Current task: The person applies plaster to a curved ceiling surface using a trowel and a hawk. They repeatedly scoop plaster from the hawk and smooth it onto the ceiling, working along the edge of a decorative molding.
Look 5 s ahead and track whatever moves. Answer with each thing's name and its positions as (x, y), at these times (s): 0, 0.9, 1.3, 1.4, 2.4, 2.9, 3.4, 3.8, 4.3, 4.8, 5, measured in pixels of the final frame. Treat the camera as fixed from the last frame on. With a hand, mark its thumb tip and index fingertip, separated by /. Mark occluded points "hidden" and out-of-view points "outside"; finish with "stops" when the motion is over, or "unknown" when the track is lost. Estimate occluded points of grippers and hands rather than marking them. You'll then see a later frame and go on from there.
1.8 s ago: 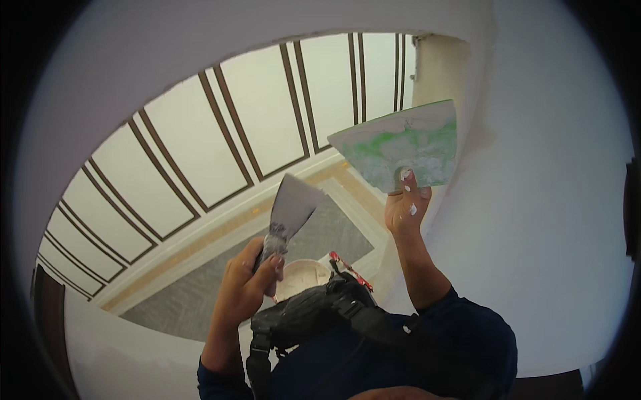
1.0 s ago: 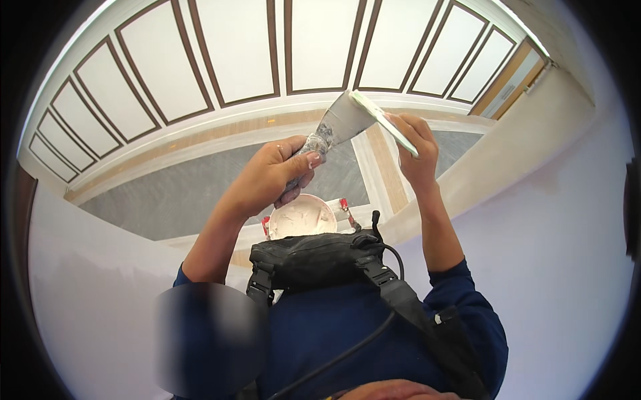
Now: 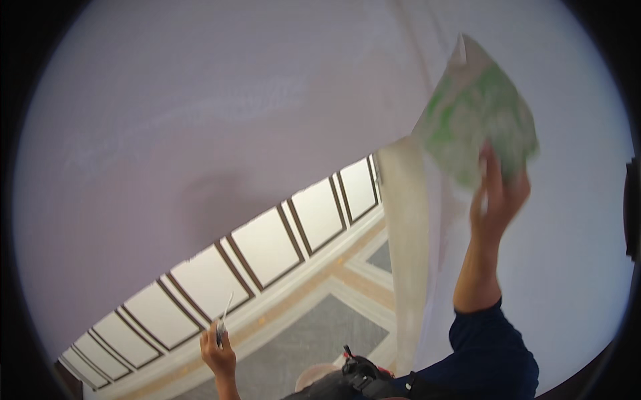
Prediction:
metal putty knife: (223, 319) (207, 329) (230, 323) (232, 322) (245, 339) (256, 328) (260, 331) (265, 336) (273, 335) (277, 336) (278, 339)
wide green plastic scraper: (477, 118) outside outside outside outside outside outside outside outside outside outside
left hand: (225, 334)/(217, 323) (211, 342)/(203, 333) (232, 332)/(225, 324) (234, 333)/(226, 326) (247, 351)/(243, 350) (256, 340)/(255, 341) (260, 342)/(258, 345) (265, 347)/(263, 346) (273, 346)/(271, 348) (278, 348)/(276, 350) (278, 350)/(276, 352)
right hand: (486, 146)/(497, 127) outside outside outside outside outside outside outside outside outside outside

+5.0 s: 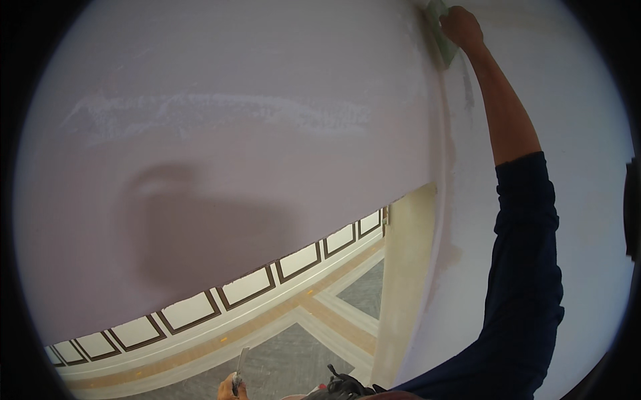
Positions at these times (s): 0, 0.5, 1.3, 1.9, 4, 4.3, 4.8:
metal putty knife: (240, 370) (248, 369) (243, 377) (243, 379) (314, 326) (286, 334) (217, 322)
wide green plastic scraper: (442, 33) (467, 35) (451, 37) (461, 35) (379, 305) (324, 304) (298, 309)
left hand: (240, 381)/(237, 382) (247, 380)/(244, 379) (244, 386)/(240, 381) (245, 389)/(240, 384) (300, 351)/(305, 356) (271, 354)/(282, 354) (219, 341)/(209, 323)
right hand: (441, 16)/(449, 18) (468, 19)/(474, 23) (456, 18)/(464, 27) (463, 19)/(471, 19) (382, 315)/(381, 300) (340, 310)/(329, 298) (312, 308)/(305, 307)

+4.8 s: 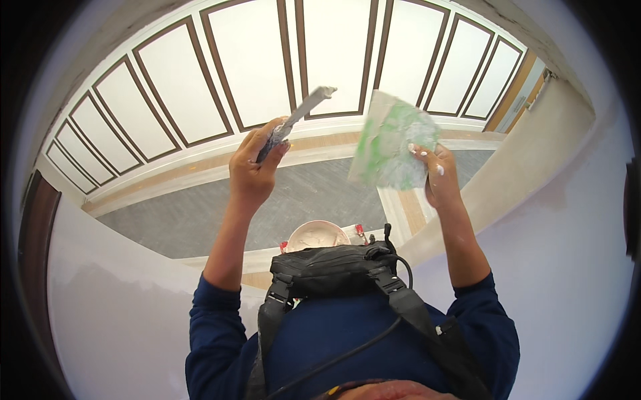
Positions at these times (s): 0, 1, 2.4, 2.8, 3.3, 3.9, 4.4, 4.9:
metal putty knife: (293, 120) (330, 100) (312, 143) (315, 145) (296, 151) (308, 137) (311, 261) (306, 267)
wide green plastic scraper: (394, 142) hidden hidden hidden hidden (609, 111) (385, 211) (343, 225)
left hand: (286, 144)/(283, 120) (317, 114)/(321, 97) (305, 159)/(304, 139) (307, 161)/(305, 142) (292, 169)/(287, 151) (309, 160)/(303, 164) (332, 278)/(327, 282) (331, 269)/(329, 271)

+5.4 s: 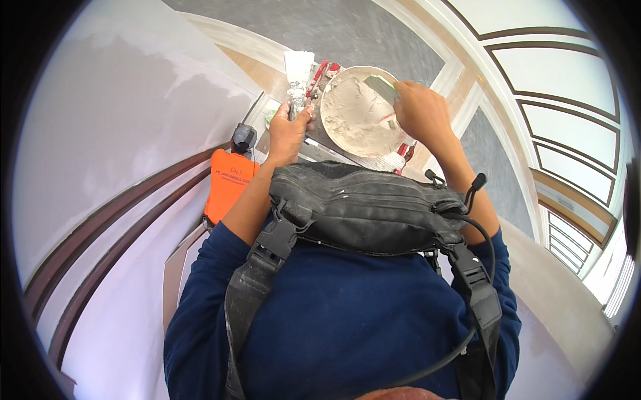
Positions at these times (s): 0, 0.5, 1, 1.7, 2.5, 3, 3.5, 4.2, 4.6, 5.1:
metal putty knife: (297, 82) (306, 84) (304, 91) (304, 82) hidden hidden hidden hidden outside outside
wide green plastic scraper: (384, 90) (339, 117) (352, 122) (406, 128) (561, 381) hidden hidden hidden hidden hidden
left hand: (311, 108)/(307, 102) (320, 115)/(311, 103) (322, 117)/(315, 107) (318, 110)/(313, 102) unknown
right hand: (400, 103)/(398, 99) (356, 126)/(348, 120) (365, 122)/(356, 117) (427, 119)/(412, 109) (537, 391)/(543, 389) unknown

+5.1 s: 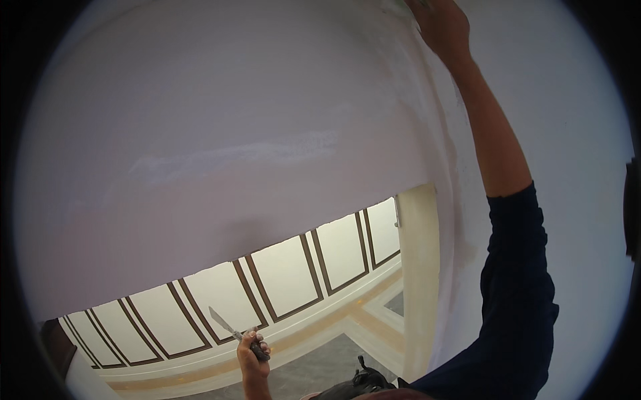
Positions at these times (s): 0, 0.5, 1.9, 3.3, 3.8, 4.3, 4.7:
metal putty knife: (235, 333) (231, 338) (239, 343) (253, 347) (268, 347) (290, 341) (369, 347)
wide green plastic scraper: (422, 5) (355, 9) (397, 18) (433, 29) (450, 21) (437, 22) (520, 203)
left hand: (250, 333)/(254, 328) (249, 339)/(253, 335) (257, 343)/(260, 339) (271, 351)/(273, 349) (285, 352)/(287, 351) (301, 352)/(305, 351) (364, 371)/(370, 371)
right hand: (414, 5)/outside (382, 25)/(359, 9) (415, 33)/(399, 12) (436, 22)/(441, 24) outside (459, 15)/(450, 7) (530, 228)/(530, 215)

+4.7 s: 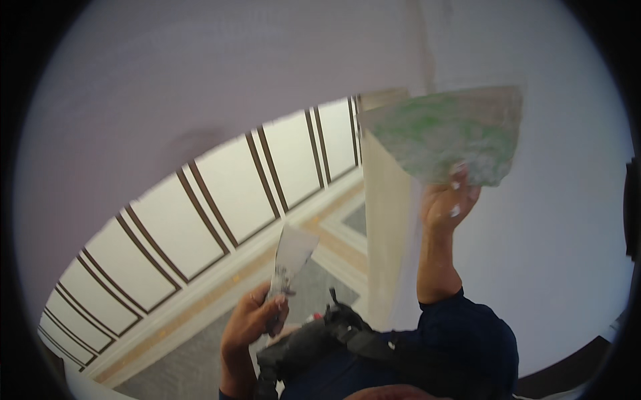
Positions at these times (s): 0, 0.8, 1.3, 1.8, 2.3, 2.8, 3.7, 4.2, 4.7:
metal putty knife: (286, 270) (291, 265) (259, 267) (257, 267) (262, 274) (253, 282) (259, 290) stops
wide green plastic scraper: (450, 135) (339, 237) (327, 229) (335, 219) outside outside outside outside outside
left hand: (282, 294)/(291, 294) (288, 287)/(293, 291) (260, 282)/(252, 269) (240, 286)/(240, 272) (260, 286)/(254, 276) (254, 296)/(247, 285) (261, 300)/(255, 290) stops
right hand: (459, 164)/(461, 150) (352, 238)/(339, 233) (343, 226)/(338, 219) (361, 228)/(349, 212) outside outside outside outside outside

